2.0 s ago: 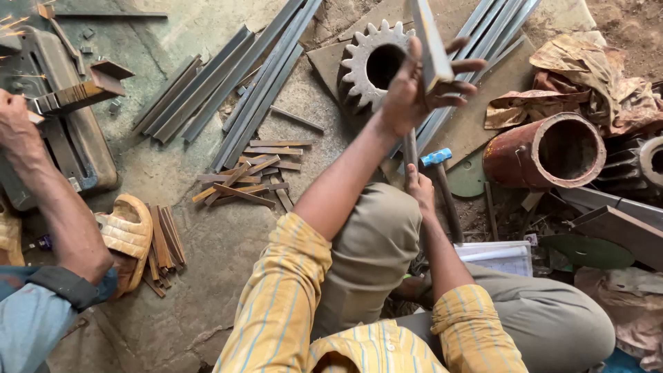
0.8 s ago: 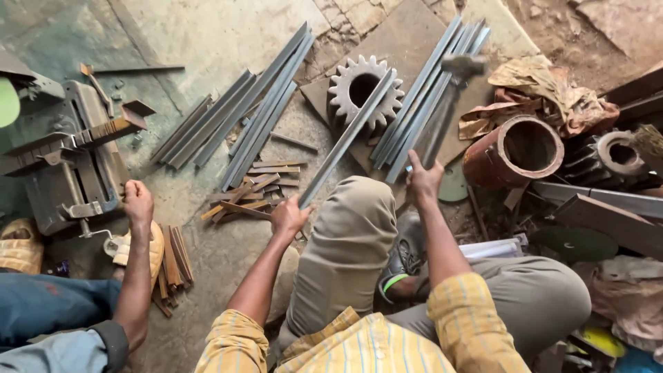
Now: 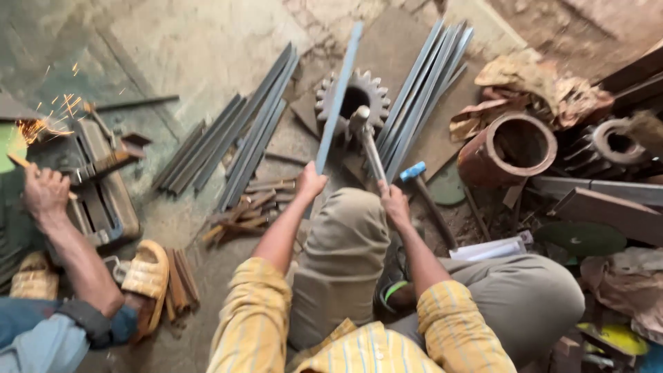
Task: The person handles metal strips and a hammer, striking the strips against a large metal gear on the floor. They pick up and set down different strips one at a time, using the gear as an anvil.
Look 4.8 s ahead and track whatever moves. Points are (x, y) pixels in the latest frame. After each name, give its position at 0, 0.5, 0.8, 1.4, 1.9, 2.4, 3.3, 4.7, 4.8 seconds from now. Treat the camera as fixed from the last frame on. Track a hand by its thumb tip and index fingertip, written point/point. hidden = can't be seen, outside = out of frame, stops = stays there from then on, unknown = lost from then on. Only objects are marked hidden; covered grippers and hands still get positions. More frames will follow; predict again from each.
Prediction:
long-handled steel hammer: (372, 157) (372, 156) (378, 167) (380, 168) (516, 117) (394, 122) (379, 163) (490, 93) (539, 103)
long grey metal angle strip: (339, 98) (349, 100) (364, 69) (366, 66) (343, 120) (344, 128) (360, 61) (356, 91) (352, 100)
left hand: (327, 175)/(317, 166) (344, 126)/(348, 125) (357, 95)/(371, 93) (355, 80)/(378, 72) (323, 195)/(321, 194) (313, 212)/(313, 207) (354, 79)/(370, 83) (329, 162)/(318, 150) (318, 176)/(305, 158)
right hand: (382, 180)/(386, 195) (378, 182)/(382, 196) (380, 182)/(384, 197) (383, 181)/(383, 199) (507, 140)/(465, 124) (397, 162)/(395, 179) (379, 191)/(382, 204) (461, 164)/(447, 162) (536, 125)/(490, 118)

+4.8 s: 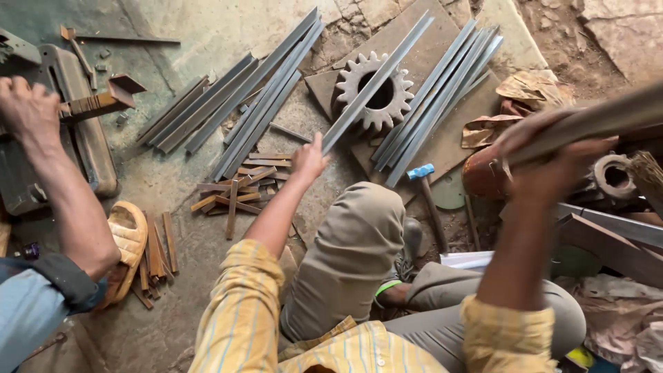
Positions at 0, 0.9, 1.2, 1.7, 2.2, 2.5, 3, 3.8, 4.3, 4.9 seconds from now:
long-handled steel hammer: (601, 119) (456, 132) (426, 165) (423, 170) (419, 164) (415, 163) (413, 167) (421, 157) (449, 149) (458, 151)
long grey metal angle strip: (375, 83) (379, 91) (443, 91) (443, 91) (443, 91) hidden hidden hidden hidden hidden
long grey metal angle strip: (253, 80) (253, 80) (253, 80) (253, 80) (253, 80) (268, 30) (294, 56) (356, 97) (387, 93) (391, 101)
left hand: (328, 158)/(317, 136) (327, 172)/(320, 158) (368, 149)/(351, 120) (265, 132)/(247, 123) (230, 113)/(203, 94) (219, 111)/(208, 103) (239, 123)/(234, 126) (319, 156)/(307, 155) (325, 153)/(319, 132) (308, 171)/(306, 165)
right hand: (593, 141)/(540, 127) (427, 167)/(428, 180) (413, 190)/(415, 206) (404, 203)/(421, 209) (399, 196)/(408, 202) (397, 194)/(406, 201) (393, 194)/(404, 198) (402, 184)/(412, 184) (463, 149)/(457, 148) (481, 143)/(476, 138)

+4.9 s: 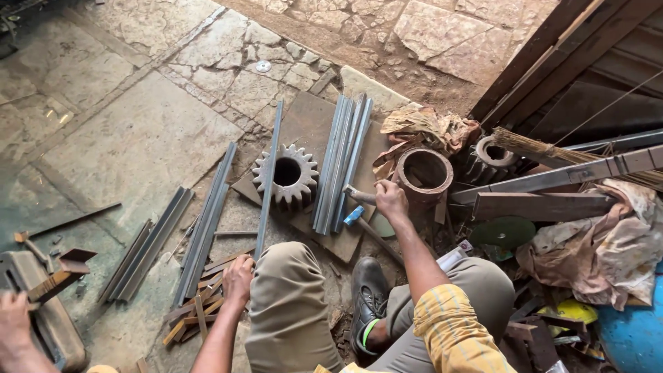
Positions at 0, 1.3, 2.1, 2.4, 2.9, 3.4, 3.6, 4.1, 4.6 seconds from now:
long-handled steel hammer: (368, 198) (367, 196) (369, 196) (366, 200) (366, 201) (358, 200) (357, 197) (356, 210) (363, 229)
long grey metal angle strip: (268, 181) (273, 176) (275, 178) (276, 181) (288, 162) (297, 137) (296, 132) (294, 140) (296, 142)
left hand: (256, 267)/(253, 263) (255, 260)/(258, 260) (262, 264)/(260, 263) (266, 268)/(263, 267) (293, 227)/(282, 219) (293, 151)/(311, 141) (285, 142)/(303, 130) (278, 142)/(305, 148) (269, 139)/(309, 147)
right hand: (379, 184)/(376, 183) (378, 186)/(377, 184) (381, 185)/(378, 183) (379, 188)/(375, 187) (378, 192)/(374, 194) (370, 190)/(366, 197) (370, 189)/(365, 195) (367, 214)/(364, 211) (364, 231)/(353, 246)

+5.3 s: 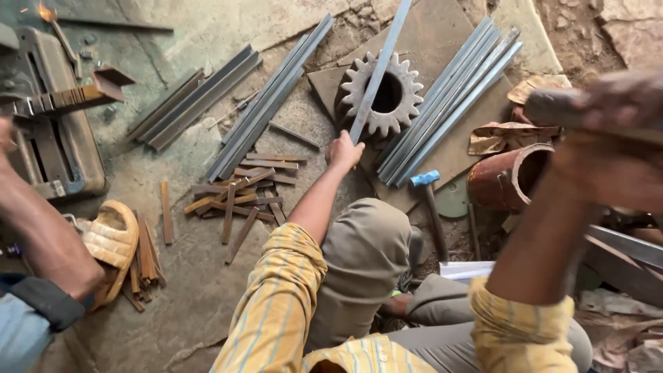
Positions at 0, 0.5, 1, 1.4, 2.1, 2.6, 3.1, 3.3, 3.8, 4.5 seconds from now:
long-handled steel hammer: (601, 114) (502, 54) (408, 109) (403, 140) (400, 139) (397, 146) (499, 110) (634, 117) (427, 110) (409, 145)
long grey metal angle strip: (380, 67) (380, 69) (361, 86) (360, 65) (407, 17) (415, 17) (373, 62) (370, 99) (357, 126) (383, 44)
left hand: (363, 142)/(348, 139) (352, 156)/(340, 148) (329, 191)/(314, 184) (352, 118)/(355, 135) (400, 35)/(437, 29) (402, 32)/(439, 58) (354, 155)/(343, 142) (339, 189)/(325, 178) (320, 212)/(317, 200) (370, 76)/(377, 81)
right hand: (578, 132)/(546, 122) (494, 103)/(473, 108) (405, 136)/(414, 136) (408, 165)/(412, 172) (404, 163)/(405, 177) (398, 174)/(395, 189) (484, 168)/(452, 166) (655, 150)/(587, 106) (410, 143)/(410, 159) (406, 170)/(405, 185)

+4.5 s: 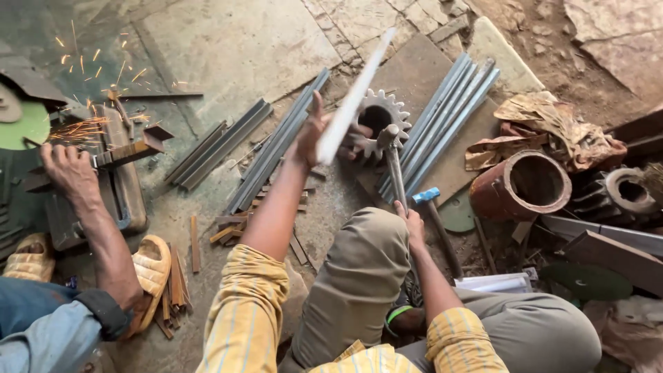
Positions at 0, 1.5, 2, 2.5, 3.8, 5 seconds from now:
long-handled steel hammer: (397, 178) (390, 181) (416, 155) (554, 101) (396, 186) (561, 97)
long grey metal angle strip: (354, 95) (380, 76) (362, 108) (346, 176) (387, 78) (348, 140)
left hand: (346, 122)/(355, 125) (372, 84)/(403, 107) (369, 148)/(369, 152) (323, 256)/(324, 253) (382, 91)/(413, 86) (330, 219)/(320, 215)
right hand: (397, 201)/(399, 217) (390, 202)/(394, 220) (423, 195)/(414, 210) (550, 121)/(510, 111) (395, 204)/(400, 222) (601, 112)/(555, 111)

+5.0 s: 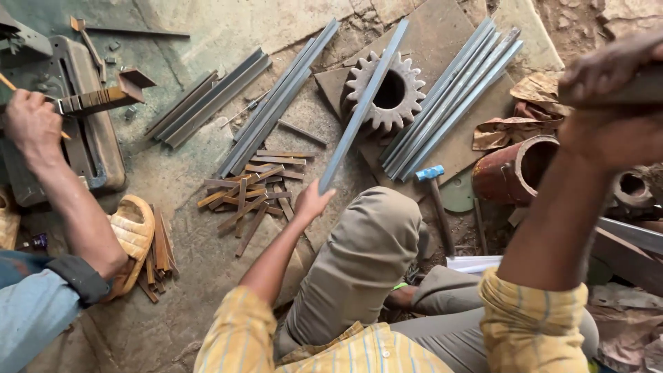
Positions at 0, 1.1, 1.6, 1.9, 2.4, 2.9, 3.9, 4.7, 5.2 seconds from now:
long-handled steel hammer: (622, 88) (419, 111) (412, 164) (411, 165) (415, 163) (453, 131) (430, 179) (431, 186) (433, 185)
long grey metal angle strip: (363, 107) (395, 68) (388, 81) (411, 49) (425, 44) (391, 80) (441, 101) stops
long grey metal angle strip: hidden hidden hidden hidden hidden (283, 98) (283, 98) (283, 98) (272, 85)
left hand: (334, 190)/(323, 184) (346, 134)/(337, 117) (382, 125)/(387, 131) (406, 76)/(437, 86) (418, 53)/(456, 61) (364, 148)/(347, 147) (398, 138)/(377, 125) (235, 140)/(220, 133) (241, 148)/(227, 141)
right hand: outside/(609, 103) (421, 142)/(420, 143) (410, 194)/(414, 202) (408, 192)/(410, 203) (410, 188)/(409, 201) (442, 182)/(429, 192) (424, 203)/(416, 223) (420, 208)/(420, 222) (420, 207)/(421, 222)

